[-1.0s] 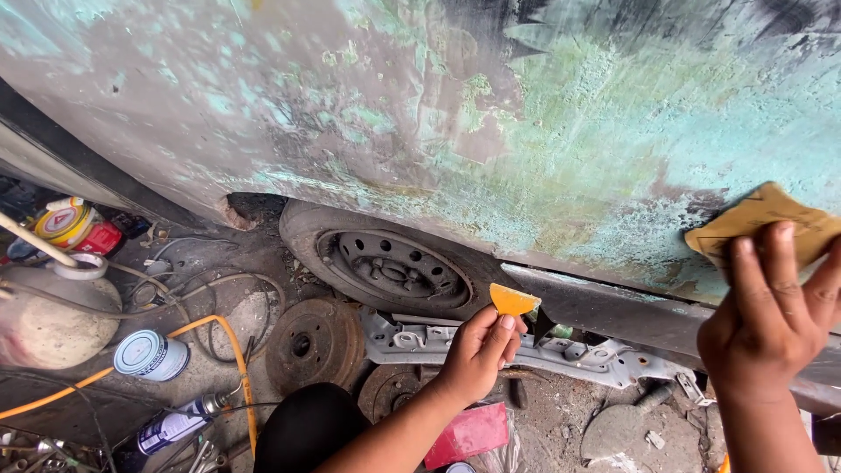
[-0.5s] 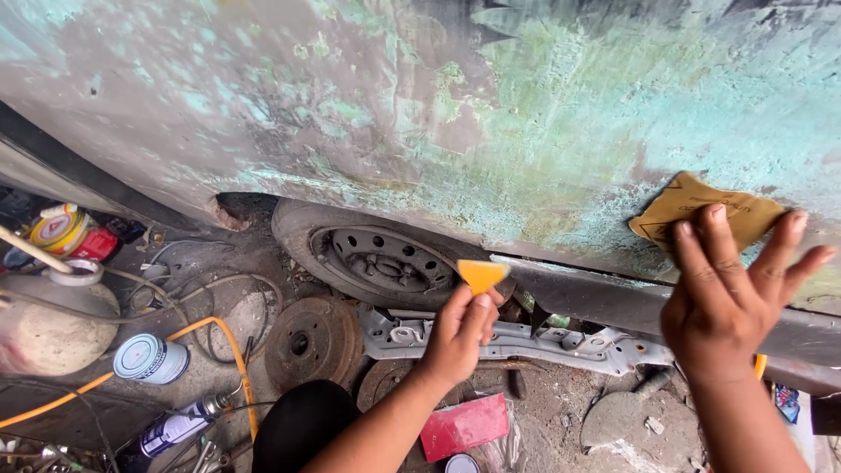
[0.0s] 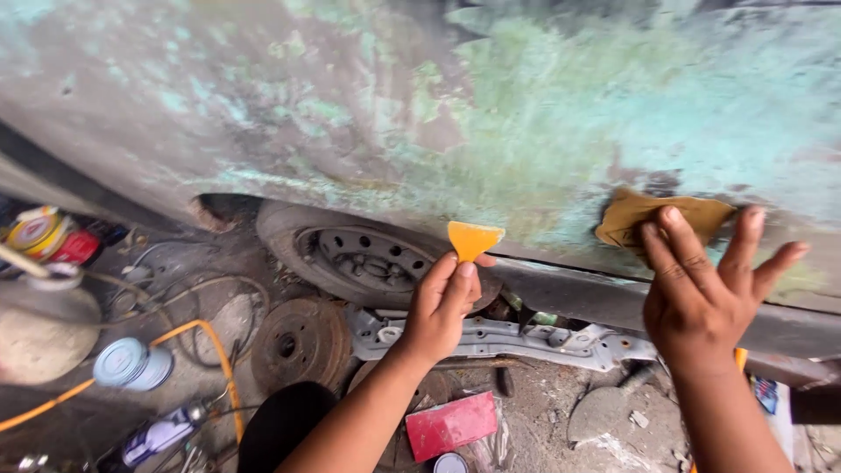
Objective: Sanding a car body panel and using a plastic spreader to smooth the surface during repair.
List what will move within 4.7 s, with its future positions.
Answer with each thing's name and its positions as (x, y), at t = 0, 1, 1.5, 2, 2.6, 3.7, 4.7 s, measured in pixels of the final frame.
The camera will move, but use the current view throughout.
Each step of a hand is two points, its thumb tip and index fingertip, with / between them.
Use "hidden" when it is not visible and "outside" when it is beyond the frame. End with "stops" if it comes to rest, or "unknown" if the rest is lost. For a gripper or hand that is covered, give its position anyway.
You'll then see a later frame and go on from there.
brown sandpaper sheet: (661, 223) (566, 206) outside (628, 111) (611, 108) outside (385, 117)
yellow plastic spreader: (473, 240) (420, 216) (432, 222) (430, 223) (432, 225) (438, 224) (336, 196)
left hand: (463, 270)/(489, 270) (423, 243)/(441, 262) (430, 245)/(448, 262) (431, 244)/(448, 262) (431, 247)/(447, 267) (433, 249)/(450, 266) (351, 223)/(372, 232)
right hand: (686, 254)/(658, 228) (600, 250)/(556, 222) (829, 15)/(750, 8) (677, 169)/(638, 134) (625, 169)/(606, 158) outside (425, 168)/(361, 155)

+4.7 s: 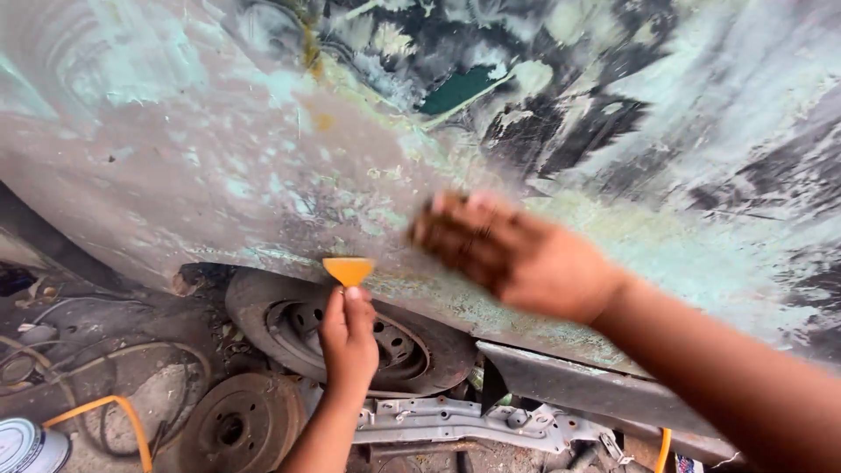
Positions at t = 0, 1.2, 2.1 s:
brown sandpaper sheet: (440, 221) (588, 220) (514, 444)
yellow plastic spreader: (348, 271) (394, 295) (423, 307)
left hand: (361, 298)/(378, 307) (396, 317)/(410, 332) (422, 335)/(430, 350)
right hand: (466, 265)/(420, 250) (611, 265)/(576, 247) outside/(505, 468)

